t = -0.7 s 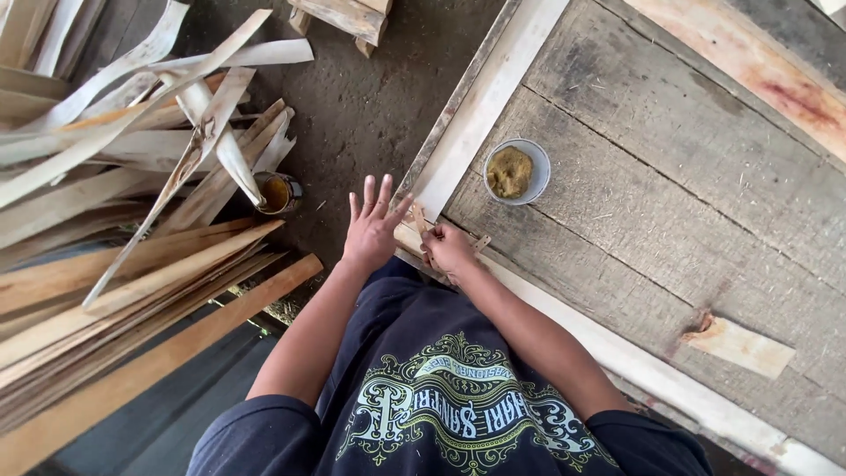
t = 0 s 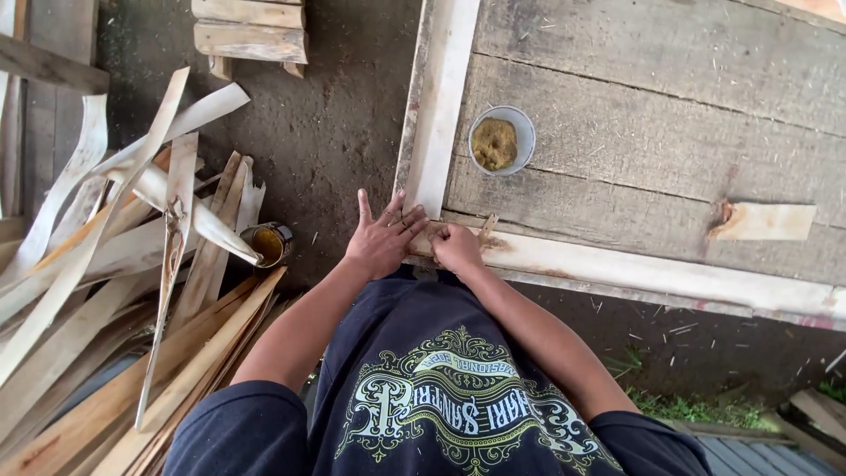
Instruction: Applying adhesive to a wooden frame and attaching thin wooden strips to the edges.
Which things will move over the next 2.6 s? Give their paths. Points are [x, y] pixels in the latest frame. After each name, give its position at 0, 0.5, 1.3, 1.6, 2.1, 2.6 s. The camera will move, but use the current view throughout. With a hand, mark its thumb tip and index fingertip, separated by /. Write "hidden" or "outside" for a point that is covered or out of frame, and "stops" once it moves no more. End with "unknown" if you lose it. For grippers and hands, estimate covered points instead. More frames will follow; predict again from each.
small thin wood strip: [434, 230] [435, 228] [453, 227] [432, 221] stops
left hand: [416, 246]/[426, 220] [428, 267]/[428, 226] [435, 276]/[442, 227] [419, 216]/[394, 164] [403, 213]/[391, 174] [419, 212]/[391, 182]
right hand: [434, 235]/[433, 243] [434, 236]/[433, 243] [453, 236]/[470, 229] [428, 225]/[448, 217] [432, 228]/[448, 219] [425, 228]/[445, 217]

